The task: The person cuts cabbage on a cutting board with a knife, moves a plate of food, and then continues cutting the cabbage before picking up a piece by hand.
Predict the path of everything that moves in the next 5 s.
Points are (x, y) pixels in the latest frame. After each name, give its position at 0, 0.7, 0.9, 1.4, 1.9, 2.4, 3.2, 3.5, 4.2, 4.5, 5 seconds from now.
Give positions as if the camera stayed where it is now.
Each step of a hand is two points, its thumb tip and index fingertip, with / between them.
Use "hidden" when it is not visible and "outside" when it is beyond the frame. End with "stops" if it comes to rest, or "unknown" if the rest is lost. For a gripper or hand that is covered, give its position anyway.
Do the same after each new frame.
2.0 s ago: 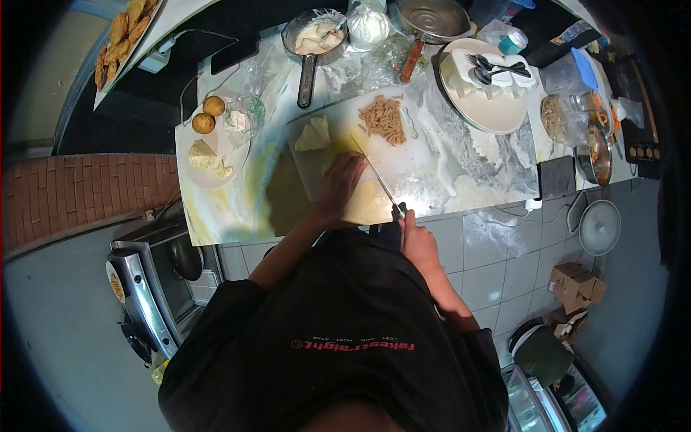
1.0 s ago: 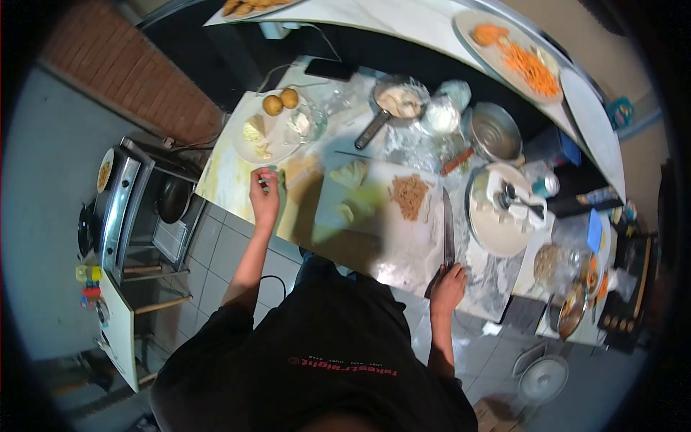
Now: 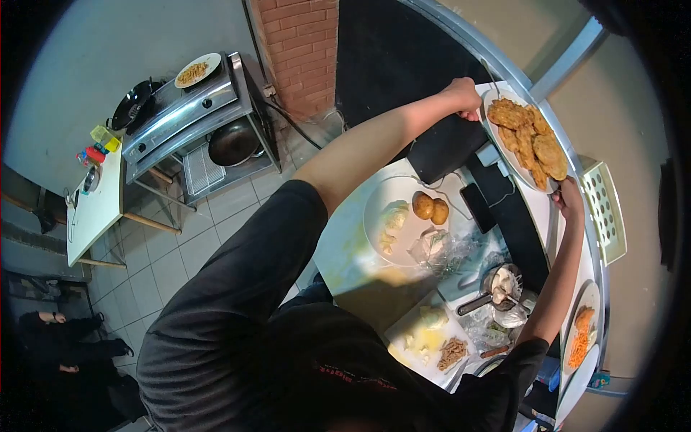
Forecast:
white plate of fried fritters: (524, 140) (525, 144) (518, 149) (352, 201) (153, 254) (97, 290) (82, 256) (80, 244) (80, 232) stops
left hand: (473, 100)/(474, 110) (486, 107)/(482, 114) (473, 103)/(470, 111) (272, 193)/(276, 203) (131, 265)/(139, 270) (96, 304)/(101, 305) (85, 268)/(88, 268) (85, 260)/(88, 260) (78, 277)/(78, 273) (48, 331)/(48, 337) unknown
right hand: (557, 174)/(553, 177) (553, 187)/(551, 182) (551, 196)/(549, 185) (449, 208)/(439, 192) (202, 231)/(204, 227) (120, 268)/(117, 263) (96, 240)/(95, 235) (95, 233)/(94, 229) (110, 273)/(116, 267) (156, 342)/(164, 334) (197, 361)/(200, 356)

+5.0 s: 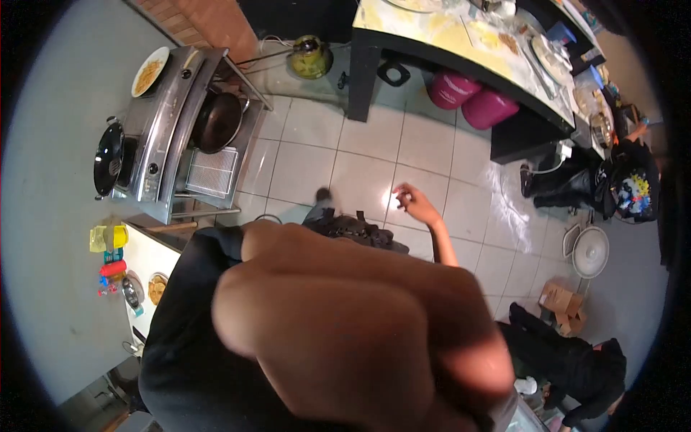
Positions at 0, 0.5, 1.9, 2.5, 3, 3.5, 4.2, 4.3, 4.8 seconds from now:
kitchen knife with black handle: hidden hidden (528, 62) (496, 51) stops
left hand: outside/(419, 417) outside (489, 37)/(489, 35) stops
right hand: (398, 196)/(395, 193) (426, 101)/(422, 100) (530, 72)/(534, 75) (503, 60)/(501, 66) stops

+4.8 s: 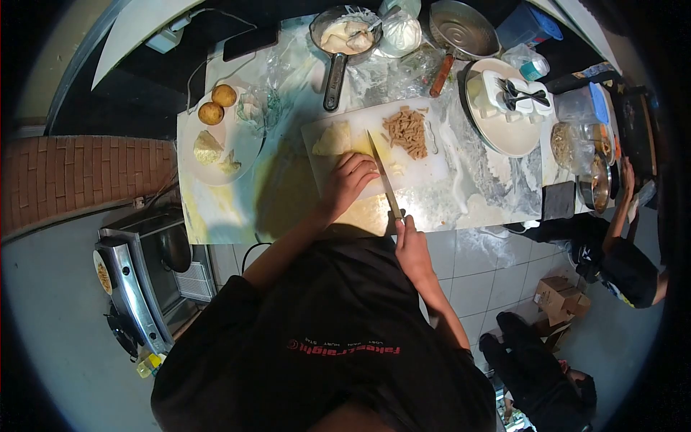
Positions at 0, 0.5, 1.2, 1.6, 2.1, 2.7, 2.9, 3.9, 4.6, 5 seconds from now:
kitchen knife with black handle: (388, 186) (385, 184) (385, 186) (384, 184) (382, 181) (392, 186) (392, 188) (393, 202) (394, 197) (391, 191)
right hand: (399, 222)/(404, 225) (398, 221)/(405, 224) (393, 221)/(400, 219) (391, 220)/(399, 219) (389, 212)/(400, 211) (400, 222)/(406, 218) (399, 222)/(403, 217) (408, 236)/(412, 230) (409, 231)/(414, 232) (403, 229)/(409, 231)

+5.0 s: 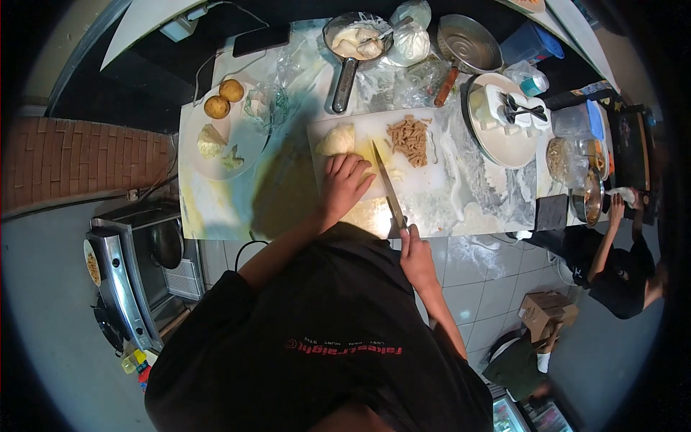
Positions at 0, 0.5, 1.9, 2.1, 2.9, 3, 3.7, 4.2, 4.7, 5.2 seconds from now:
kitchen knife with black handle: (392, 195) (392, 197) (387, 193) (387, 190) (380, 195) (379, 195) (383, 193) (381, 193) (385, 193) (414, 206)
right hand: (402, 232)/(407, 234) (403, 233)/(407, 235) (396, 226)/(403, 230) (398, 223)/(396, 227) (390, 227)/(398, 231) (388, 226)/(396, 229) (392, 226)/(398, 231) (389, 226)/(395, 229) (394, 226)/(401, 228) (425, 241)/(425, 244)

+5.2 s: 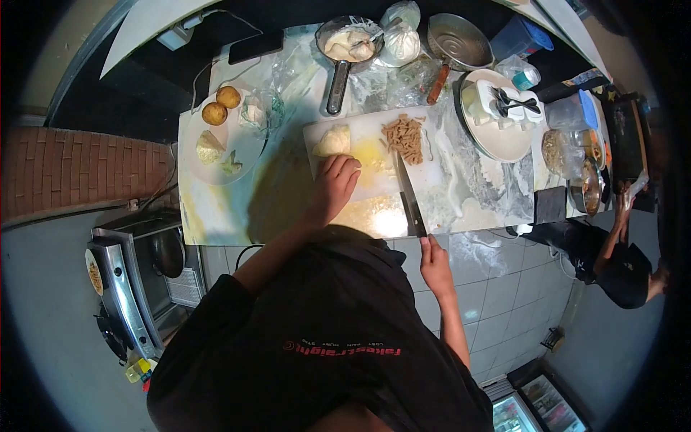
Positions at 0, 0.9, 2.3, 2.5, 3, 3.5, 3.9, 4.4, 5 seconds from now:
kitchen knife with black handle: (411, 203) (394, 202) (393, 208) (394, 202) (392, 208) (385, 207) (375, 211) (375, 217) (367, 219)
small cabbage chunk: (350, 166) (358, 166) (329, 181) (331, 180) (335, 180) (333, 179) (334, 183) stops
left hand: (358, 175)/(358, 167) (377, 172)/(369, 151) (339, 194)/(334, 166) (339, 196)/(337, 170) (354, 184)/(325, 168) (338, 188)/(335, 169) (335, 190)/(338, 174) (338, 193)/(343, 177) (341, 190)/(343, 182)
right hand: (424, 237)/(424, 240) (411, 238)/(406, 255) (399, 241)/(398, 251) (399, 236)/(402, 244) (411, 236)/(414, 233) (400, 234)/(401, 234) (385, 244)/(386, 251) (383, 254)/(384, 261) (375, 257)/(377, 262)

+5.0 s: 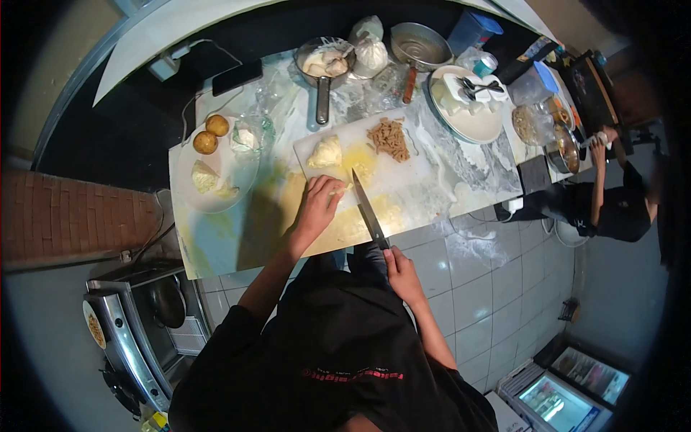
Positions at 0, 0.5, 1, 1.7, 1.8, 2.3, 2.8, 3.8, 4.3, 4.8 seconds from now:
small cabbage chunk: (337, 189) (339, 182) (341, 190) (336, 193) (335, 192) (332, 190) (326, 191) (326, 194) (324, 181) (320, 184)
left hand: (341, 194)/(341, 186) (342, 191)/(343, 179) (346, 196)/(345, 188) (342, 197)/(342, 193) (342, 196)/(341, 192) (330, 199)/(337, 188) (328, 199)/(334, 192) (326, 162)/(321, 140) (339, 198)/(339, 174) (333, 190)/(332, 186)
right hand: (386, 251)/(389, 259) (383, 253)/(383, 255) (382, 248)/(383, 255) (379, 251)/(381, 252) (377, 250)/(379, 252) (373, 249)/(379, 248) (371, 250)/(379, 251) (385, 247)/(388, 251) (384, 250)/(386, 257) (374, 247)/(375, 249)

